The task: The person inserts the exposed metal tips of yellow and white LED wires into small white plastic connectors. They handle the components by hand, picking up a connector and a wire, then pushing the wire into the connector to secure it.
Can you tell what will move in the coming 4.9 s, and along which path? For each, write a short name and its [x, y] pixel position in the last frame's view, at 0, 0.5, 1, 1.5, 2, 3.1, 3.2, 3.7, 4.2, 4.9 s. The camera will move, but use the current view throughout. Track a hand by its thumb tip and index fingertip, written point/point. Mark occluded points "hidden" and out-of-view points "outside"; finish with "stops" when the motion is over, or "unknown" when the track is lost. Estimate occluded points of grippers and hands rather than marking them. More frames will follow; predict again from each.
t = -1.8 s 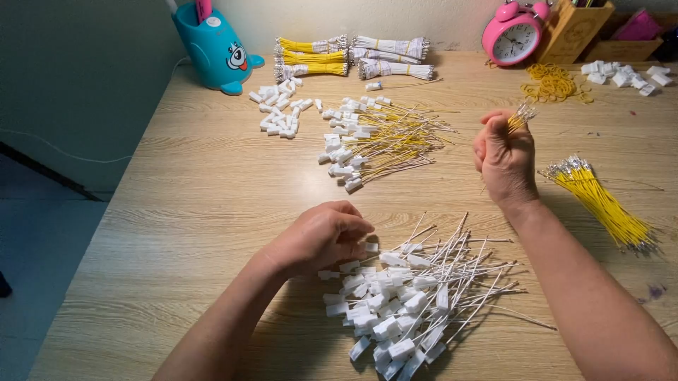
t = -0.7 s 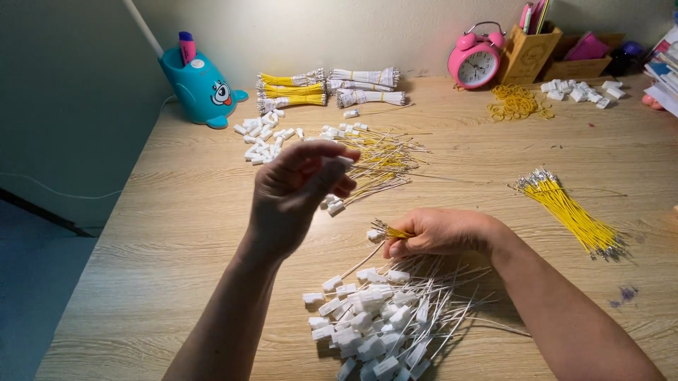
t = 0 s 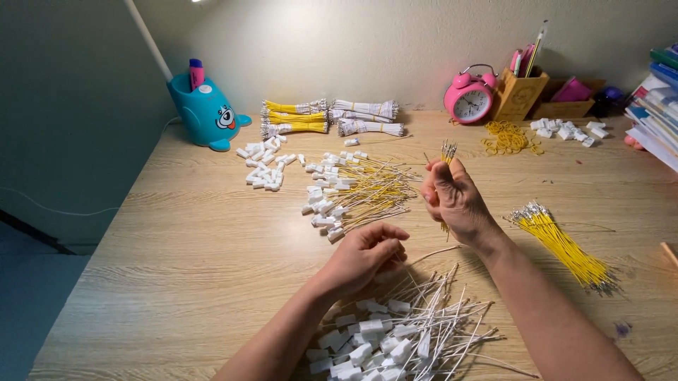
small bunch of yellow wires: [446, 162] [424, 191] [422, 198] [404, 206] [405, 207] [406, 207] [406, 208] [406, 208] [404, 209] [402, 213]
white connector with wire: [369, 219] [359, 200] [361, 208] [365, 211] [366, 212] [365, 212] [365, 213] [369, 213] [372, 215] [378, 217]
left hand: [399, 248]/[409, 238] [356, 198]/[353, 187] [355, 205]/[358, 194] [357, 207]/[362, 196] [356, 207]/[363, 198] [356, 208]/[362, 199] [357, 208]/[363, 199] [359, 210]/[363, 199] [363, 212]/[368, 202] [369, 214]/[370, 206]
right hand: [439, 161]/[426, 167] [398, 195]/[399, 201] [400, 205]/[401, 206] [390, 211]/[391, 209] [390, 213]/[391, 208] [394, 214]/[395, 216] [393, 214]/[396, 218] [392, 216]/[398, 221] [391, 219]/[404, 225] [392, 216]/[399, 222]

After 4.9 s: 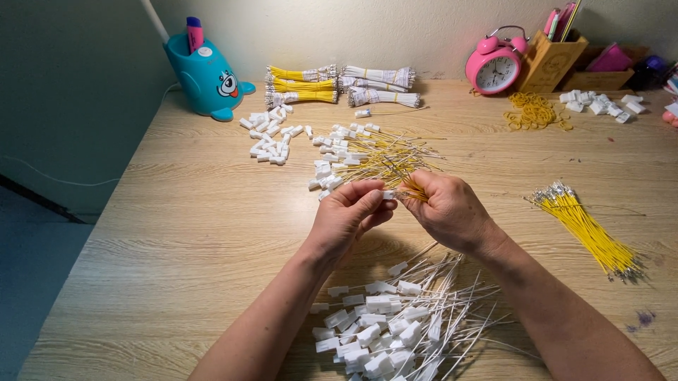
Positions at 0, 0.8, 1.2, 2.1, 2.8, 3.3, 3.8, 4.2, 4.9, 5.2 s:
small bunch of yellow wires: [415, 190] [543, 135] [489, 154] [429, 189] [430, 187] [437, 187] [437, 189] [434, 190] [431, 193] [426, 196]
white connector with wire: [397, 269] [397, 269] [399, 265] [391, 199] [389, 201] [386, 198] [381, 196] [384, 198] [387, 201] [390, 203]
left hand: [380, 191]/[381, 182] [369, 208]/[369, 176] [397, 271]/[397, 261] [392, 192]/[393, 187] [390, 193]/[390, 189] [383, 192]/[384, 185] [372, 188]/[373, 181] [375, 192]/[376, 182] [379, 194]/[379, 185] [383, 196]/[381, 188]
right hand: [404, 193]/[412, 200] [522, 125]/[508, 134] [458, 151]/[451, 158] [403, 196]/[402, 203] [406, 186]/[405, 191] [407, 188]/[405, 193] [416, 195]/[416, 199] [411, 198]/[414, 199] [410, 203]/[409, 202] [405, 203]/[406, 204]

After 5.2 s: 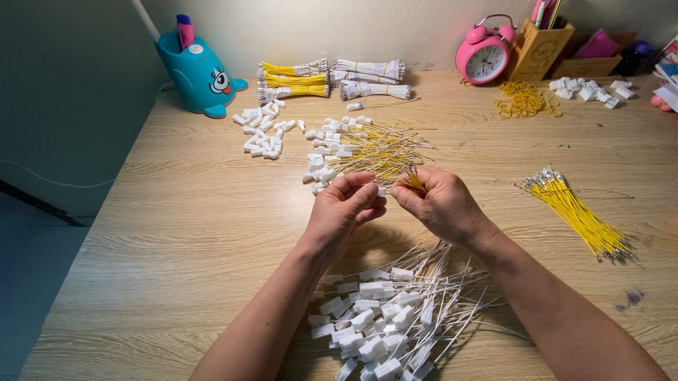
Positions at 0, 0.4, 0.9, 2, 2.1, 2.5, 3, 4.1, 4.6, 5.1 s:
small bunch of yellow wires: [416, 183] [413, 187] [470, 145] [472, 147] [467, 148] [427, 182] [423, 181] [420, 186] [420, 187] [414, 191]
white connector with wire: [381, 192] [383, 193] [349, 172] hidden hidden hidden hidden hidden hidden hidden
white connector with wire: hidden hidden hidden [330, 218] [340, 190] [369, 186] [369, 190] [371, 192] [372, 193] [377, 198]
left hand: [374, 185]/[372, 177] [377, 187]/[374, 177] [344, 166]/[342, 159] [326, 226]/[331, 212] [333, 199]/[335, 184] [364, 186]/[368, 175] [364, 186]/[369, 178] [365, 189]/[370, 179] [365, 191]/[371, 182] [371, 195]/[377, 188]
right hand: [396, 191]/[397, 192] [396, 192]/[395, 191] [449, 140]/[446, 154] [440, 144]/[439, 151] [431, 148]/[432, 149] [403, 182]/[403, 179] [405, 187]/[403, 185] [406, 191]/[409, 201] [406, 192]/[406, 199] [398, 195]/[393, 194]

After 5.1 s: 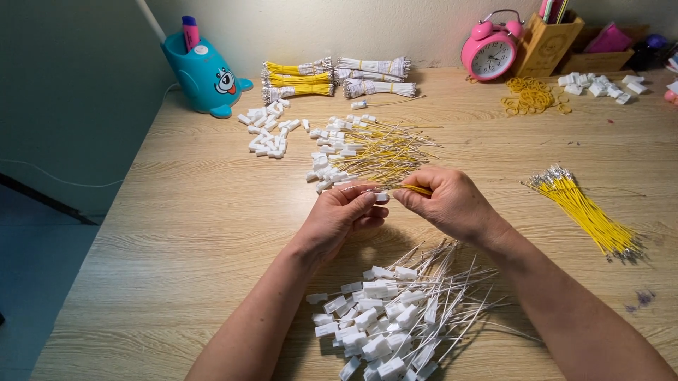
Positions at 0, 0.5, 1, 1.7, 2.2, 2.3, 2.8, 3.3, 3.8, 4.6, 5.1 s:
small bunch of yellow wires: [418, 189] [412, 186] [415, 172] [494, 126] [460, 146] [459, 147] [432, 161] [423, 166] [435, 162] [430, 174] [427, 177]
white connector with wire: [381, 197] [381, 191] [372, 180] hidden hidden hidden hidden hidden hidden hidden hidden
white connector with wire: hidden hidden hidden [411, 274] [409, 255] [399, 222] [376, 184] [376, 185] [380, 186] [370, 183] [370, 184]
left hand: [375, 194]/[381, 187] [374, 188]/[379, 181] [368, 178]/[373, 169] [404, 280]/[405, 265] [411, 255]/[415, 248] [401, 220]/[405, 210] [374, 176]/[377, 168] [372, 176]/[376, 171] [377, 180]/[381, 174] [361, 175]/[368, 173] [359, 176]/[369, 175]
right hand: [402, 193]/[397, 193] [398, 189]/[395, 189] [404, 169]/[397, 177] [477, 119]/[466, 129] [441, 138]/[435, 152] [440, 141]/[434, 155] [418, 162]/[424, 185] [415, 172]/[413, 164] [425, 165]/[416, 154] [402, 182]/[403, 186] [402, 184]/[404, 185]

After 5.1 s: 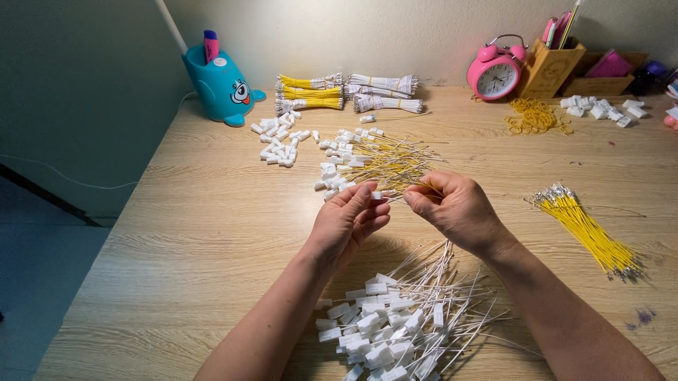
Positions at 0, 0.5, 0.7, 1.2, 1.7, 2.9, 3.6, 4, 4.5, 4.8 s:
small bunch of yellow wires: [432, 189] [431, 190] [432, 190] [420, 193] [425, 195] [417, 200] [440, 168] [438, 170] [432, 173] [530, 140]
white connector with wire: [376, 195] [376, 195] [375, 195] [380, 198] [382, 198] [389, 205] [377, 191] [384, 198] [384, 200] [359, 186]
left hand: [366, 186]/[376, 186] [366, 187]/[375, 186] [365, 187]/[374, 187] [368, 187]/[376, 186] [372, 188]/[377, 187] [385, 197]/[384, 193] [365, 185]/[363, 181] [396, 201]/[375, 162] [378, 195]/[382, 177] [356, 183]/[357, 173]
right hand: [407, 196]/[410, 196] [406, 202]/[408, 199] [407, 201]/[408, 199] [404, 203]/[408, 204] [404, 202]/[407, 211] [403, 209]/[402, 209] [425, 168]/[426, 190] [424, 167]/[425, 183] [419, 170]/[421, 188] [541, 115]/[522, 117]

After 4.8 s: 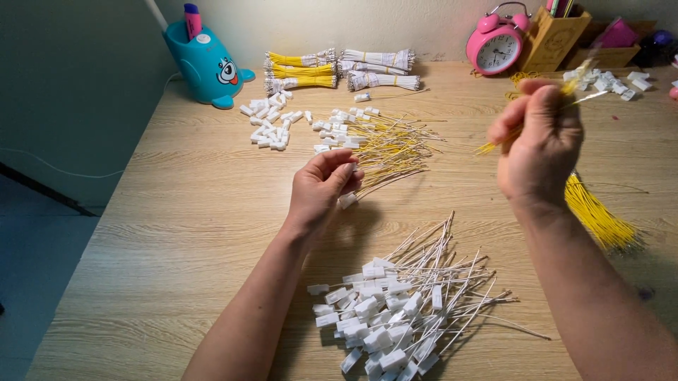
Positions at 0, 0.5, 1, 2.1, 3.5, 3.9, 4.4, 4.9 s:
small bunch of yellow wires: [535, 114] [476, 119] [463, 131] [446, 156] [421, 177] [415, 181] [407, 184] [447, 154]
white connector with wire: hidden [377, 267] [382, 269] [364, 182] [380, 188] [385, 191] [386, 193] [359, 166]
left hand: [351, 165]/[352, 154] [384, 245]/[385, 234] [380, 281]/[382, 259] [363, 183]/[371, 170] [373, 176]/[382, 179] [378, 182]/[385, 184] [381, 186]/[385, 187] [357, 159]/[360, 157]
right hand: [548, 87]/[526, 90] [475, 112]/[458, 118] [450, 125]/[441, 132] [416, 156]/[420, 163] [407, 180]/[413, 192] [401, 187]/[407, 195] [399, 188]/[401, 194] [431, 144]/[426, 162]

